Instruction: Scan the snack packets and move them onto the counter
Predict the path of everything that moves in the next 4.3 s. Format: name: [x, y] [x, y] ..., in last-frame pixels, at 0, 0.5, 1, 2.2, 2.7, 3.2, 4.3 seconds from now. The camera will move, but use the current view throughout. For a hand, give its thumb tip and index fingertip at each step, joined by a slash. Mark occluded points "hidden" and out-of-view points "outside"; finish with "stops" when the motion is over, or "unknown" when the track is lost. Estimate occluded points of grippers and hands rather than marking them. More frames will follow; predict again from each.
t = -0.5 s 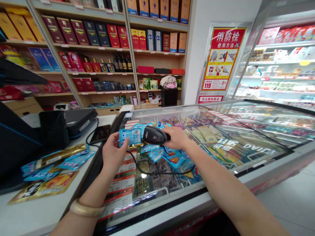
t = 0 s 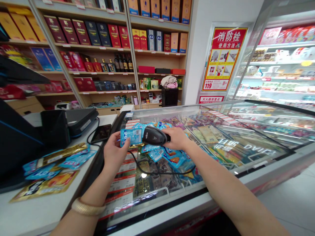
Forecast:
black barcode scanner: [156, 136] [155, 136] [156, 136] [172, 121] [170, 123] [168, 123] [157, 132]
blue snack packet: [131, 137] [131, 137] [131, 137] [145, 131] stops
gold snack packet: [46, 186] [46, 186] [46, 186] [49, 188] [37, 222] hidden [137, 133]
left hand: [130, 139]/[125, 134] [130, 138]/[124, 134] [130, 139]/[124, 134] [59, 178]/[60, 173] [34, 231]/[35, 205] unknown
right hand: [162, 143]/[159, 137] [161, 143]/[160, 137] [162, 143]/[160, 138] [175, 129]/[175, 125] [173, 131]/[172, 126] [171, 131]/[170, 126] [162, 140]/[160, 135]

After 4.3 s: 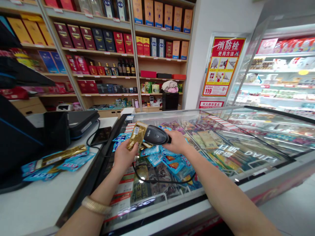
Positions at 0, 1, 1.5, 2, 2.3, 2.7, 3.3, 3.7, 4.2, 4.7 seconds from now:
black barcode scanner: [157, 136] [176, 121] [175, 124] [173, 124] [171, 125] [170, 126] [169, 127] [167, 125] [158, 136] [158, 136]
gold snack packet: [137, 136] [157, 138] [164, 149] stops
gold snack packet: [61, 157] [61, 157] [61, 157] [62, 156] [62, 158] [62, 157] [62, 160] [89, 129] [135, 127] [134, 129]
left hand: [138, 143]/[138, 144] [151, 148]/[145, 133] [118, 139]/[117, 128] [58, 164]/[53, 158] [57, 168]/[48, 163] [60, 163]/[44, 166] [52, 161]/[43, 165] [85, 139]/[76, 139] [129, 135]/[124, 136] [129, 136]/[123, 137]
right hand: [162, 144]/[160, 140] [176, 129]/[177, 125] [175, 131]/[177, 127] [174, 131]/[176, 129] [173, 133]/[174, 128] [172, 133]/[173, 129] [172, 134]/[171, 130] [169, 134]/[168, 130] [164, 144]/[161, 139] [163, 144]/[160, 139]

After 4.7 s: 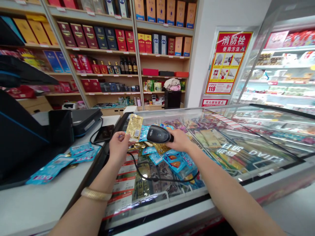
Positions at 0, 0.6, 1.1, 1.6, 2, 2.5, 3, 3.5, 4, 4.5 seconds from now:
black barcode scanner: [159, 134] [180, 118] [177, 120] [172, 124] [170, 124] [161, 133] [160, 135] [168, 126] [177, 122] [174, 124]
gold snack packet: [134, 127] [157, 136] [157, 144] stops
blue snack packet: [50, 170] [50, 170] [50, 170] [78, 149] [96, 136] [137, 135] [136, 136] [138, 136] [161, 133] [161, 134]
left hand: [130, 134]/[125, 135] [153, 141]/[151, 137] [118, 137]/[116, 130] unknown
right hand: [165, 142]/[162, 137] [180, 125]/[182, 122] [177, 128]/[179, 125] [174, 132]/[175, 128] [172, 132]/[172, 127] [166, 141]/[163, 134] [164, 143]/[162, 137] [172, 135]/[170, 129] [178, 130]/[180, 126] [177, 131]/[177, 126]

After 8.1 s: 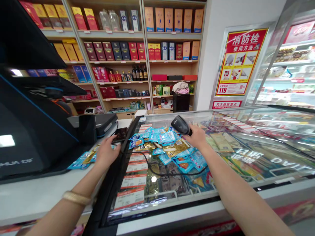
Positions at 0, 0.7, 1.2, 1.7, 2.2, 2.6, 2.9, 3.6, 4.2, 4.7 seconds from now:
black barcode scanner: [181, 126] [181, 126] [175, 131] [171, 135] [171, 135] [183, 124] [185, 124] [183, 127] [178, 127] [170, 135]
blue snack packet: [111, 147] [111, 139] [147, 131] [147, 132] [147, 133] [160, 133] [184, 152] stops
gold snack packet: [91, 156] [91, 156] [91, 156] [91, 156] [91, 156] [91, 156] [91, 156] [99, 150] [142, 122] [147, 129]
left hand: [122, 144]/[119, 139] [114, 142]/[110, 138] [145, 130]/[142, 130] [145, 133]/[143, 132] [145, 133]/[143, 132] [155, 134]/[151, 129] [159, 138]/[157, 130] [105, 152]/[89, 155] [143, 129]/[137, 130] [149, 134]/[143, 133]
right hand: [183, 133]/[184, 128] [183, 134]/[183, 128] [179, 139]/[177, 133] [176, 143]/[173, 137] [174, 143]/[171, 136] [184, 132]/[185, 128] [187, 132]/[187, 128] [184, 134]/[185, 128] [181, 136]/[179, 131] [175, 142]/[172, 137]

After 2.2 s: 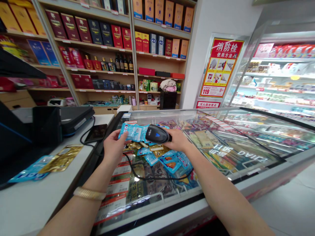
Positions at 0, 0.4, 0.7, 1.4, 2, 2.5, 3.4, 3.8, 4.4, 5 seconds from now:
black barcode scanner: [158, 134] [171, 122] [173, 123] [170, 126] [165, 125] [157, 134] [167, 124] [172, 123] [172, 123] [171, 125]
blue snack packet: [131, 132] [146, 132] [172, 153] stops
gold snack packet: [62, 159] [62, 159] [62, 159] [62, 155] [125, 119] [132, 128] [141, 136] [144, 133] stops
blue snack packet: [31, 170] [31, 170] [31, 170] [31, 170] [31, 170] [31, 170] [31, 170] [31, 170] [49, 166] [53, 167]
left hand: [129, 132]/[126, 130] [140, 133]/[136, 127] [145, 137]/[143, 128] [74, 155]/[47, 161] [127, 128]/[119, 128] [133, 133]/[127, 132] [132, 136]/[131, 131] [142, 136]/[142, 125] [57, 161]/[42, 166] [55, 161]/[37, 168]
right hand: [162, 143]/[159, 135] [172, 131]/[172, 126] [174, 131]/[175, 126] [172, 133]/[172, 127] [168, 135]/[167, 130] [162, 142]/[159, 136] [169, 133]/[168, 128] [173, 131]/[174, 127] [174, 132]/[175, 128] [172, 133]/[173, 129]

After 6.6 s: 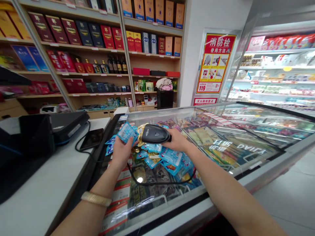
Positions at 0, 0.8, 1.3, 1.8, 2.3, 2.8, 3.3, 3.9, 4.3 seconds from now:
black barcode scanner: [156, 134] [163, 125] [166, 125] [165, 126] [167, 129] [170, 125] [169, 125] [167, 126] [166, 128]
left hand: [135, 136]/[129, 134] [131, 136]/[129, 135] [131, 139]/[129, 136] [126, 140]/[122, 134] [142, 143]/[143, 136] [144, 144]/[143, 136] [146, 146]/[145, 139] [145, 144]/[145, 143] [138, 143]/[133, 133]
right hand: [161, 144]/[158, 140] [166, 135]/[165, 130] [169, 133]/[168, 128] [167, 136]/[167, 128] [168, 138]/[169, 132] [170, 134]/[172, 129] [170, 134]/[171, 130] [170, 136]/[170, 131] [168, 138]/[168, 132]

